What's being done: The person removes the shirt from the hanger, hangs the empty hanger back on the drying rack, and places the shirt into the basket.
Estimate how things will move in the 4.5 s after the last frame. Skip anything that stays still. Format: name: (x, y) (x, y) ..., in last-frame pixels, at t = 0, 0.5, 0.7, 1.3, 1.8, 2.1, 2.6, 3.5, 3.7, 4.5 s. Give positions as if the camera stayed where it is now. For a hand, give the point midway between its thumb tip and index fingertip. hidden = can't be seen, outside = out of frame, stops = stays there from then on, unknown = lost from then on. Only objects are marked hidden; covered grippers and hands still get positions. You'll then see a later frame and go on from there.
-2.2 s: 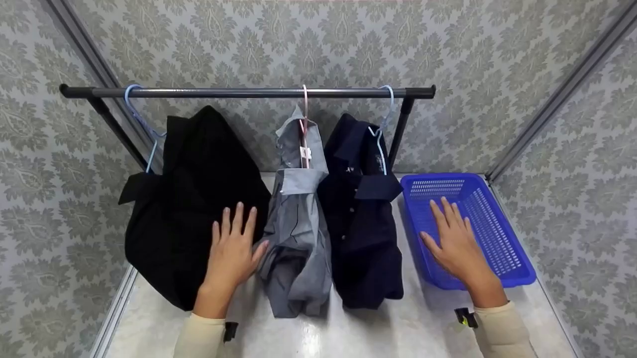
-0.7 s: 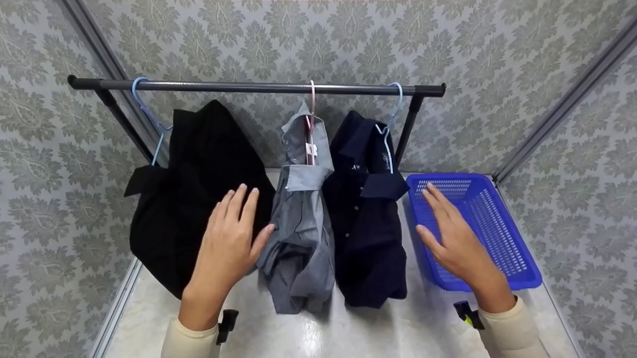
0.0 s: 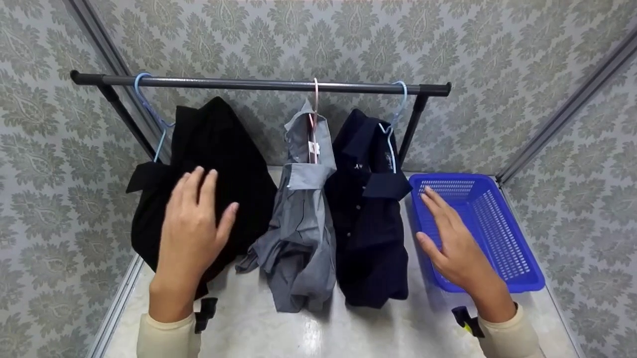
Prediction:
black shirt: (221, 191) (221, 191) (221, 191) (202, 201) (201, 201) (198, 202) (189, 212) (181, 220) (176, 233) (209, 236)
blue wire hanger: (167, 126) (167, 126) (167, 126) (167, 128) (169, 124) (174, 124) (183, 131) (189, 147) (189, 158) (239, 178)
left hand: (218, 185) (153, 165) (147, 168) (147, 183) (140, 180) (136, 183) (132, 191) (119, 205) (116, 206) (162, 209)
right hand: (416, 211) (414, 200) (410, 197) (408, 196) (415, 195) (418, 193) (424, 189) (417, 198) (415, 201) (394, 217)

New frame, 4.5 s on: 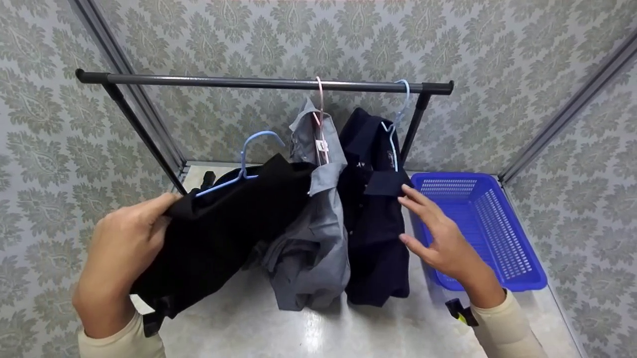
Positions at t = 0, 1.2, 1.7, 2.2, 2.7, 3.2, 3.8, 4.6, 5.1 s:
black shirt: (219, 227) (232, 239) (233, 240) (211, 246) (274, 249) (323, 251) (331, 258) (335, 261) (337, 265)
blue wire hanger: (243, 176) (288, 201) (273, 197) (236, 199) (293, 195) (336, 190) (381, 204) (391, 206) (387, 204)
left hand: (167, 206) (202, 214) (196, 209) (161, 213) (221, 202) (267, 198) (306, 205) (322, 209) (347, 207)
right hand: (396, 216) (391, 214) (342, 214) (324, 231) (370, 247) (418, 243) (402, 203) (388, 197) (377, 196)

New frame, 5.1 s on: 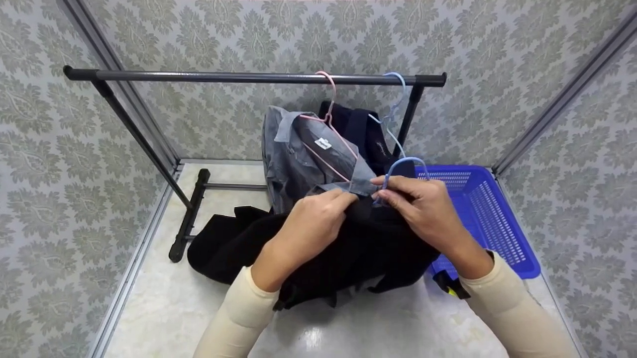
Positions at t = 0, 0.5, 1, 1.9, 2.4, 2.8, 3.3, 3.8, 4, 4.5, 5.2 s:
black shirt: (333, 259) (334, 258) (333, 258) (333, 249) (330, 250) (328, 249) (329, 251) (326, 256) (325, 256) (324, 255) (318, 257)
blue wire hanger: (382, 197) (382, 197) (376, 196) (352, 193) (340, 194) (333, 194) (333, 195) (338, 201) (334, 202) (328, 201) (324, 206)
left hand: (342, 201) (346, 201) (343, 201) (318, 194) (306, 194) (301, 194) (299, 195) (312, 199) (322, 195) (315, 199) (309, 202)
right hand: (371, 189) (369, 188) (372, 187) (413, 206) (424, 224) (428, 228) (429, 235) unknown

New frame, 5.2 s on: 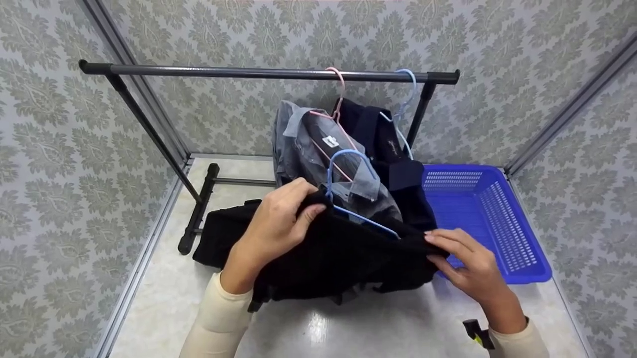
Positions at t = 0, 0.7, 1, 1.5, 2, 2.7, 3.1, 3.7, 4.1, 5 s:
blue wire hanger: (330, 203) (328, 197) (327, 196) (328, 202) (331, 210) (313, 203) (310, 200) (327, 203) (336, 204) (353, 209)
left hand: (316, 199) (315, 193) (314, 193) (315, 199) (324, 200) (312, 183) (307, 180) (327, 184) (335, 186) (353, 194)
right hand: (424, 246) (435, 256) (436, 254) (422, 246) (426, 251) (416, 248) (421, 252) (414, 261) (427, 260) (402, 233)

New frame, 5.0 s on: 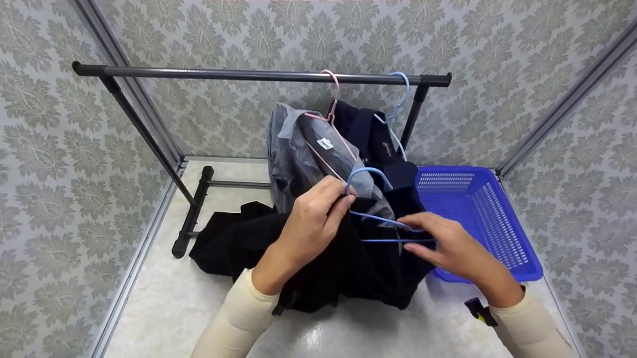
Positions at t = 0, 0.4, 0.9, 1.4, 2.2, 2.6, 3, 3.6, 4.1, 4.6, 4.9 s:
black shirt: (318, 266) (317, 266) (312, 266) (296, 270) (275, 273) (272, 274) (270, 274) (267, 281) stops
blue wire hanger: (348, 210) (349, 210) (355, 206) (356, 204) (361, 204) (363, 204) (367, 203) (362, 203) (356, 200) stops
left hand: (348, 194) (349, 194) (345, 196) (323, 199) (270, 205) (261, 207) (254, 209) (255, 211) (273, 212) stops
right hand: (397, 233) (393, 238) (402, 236) (406, 237) (413, 236) (415, 237) (415, 236) (412, 234) (406, 233) (403, 235) (401, 236)

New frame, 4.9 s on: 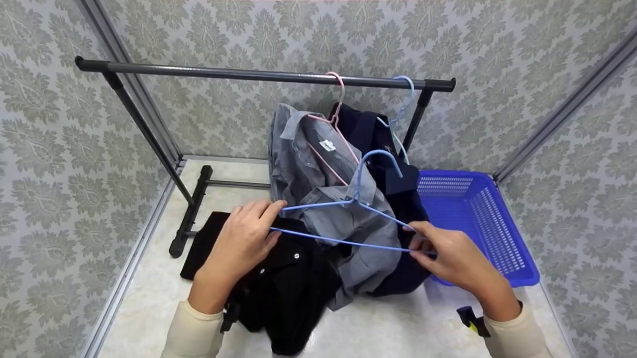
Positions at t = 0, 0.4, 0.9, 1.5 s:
blue wire hanger: (356, 202) (355, 201) (349, 199) (328, 195)
left hand: (276, 215) (279, 210) (288, 207) (271, 208)

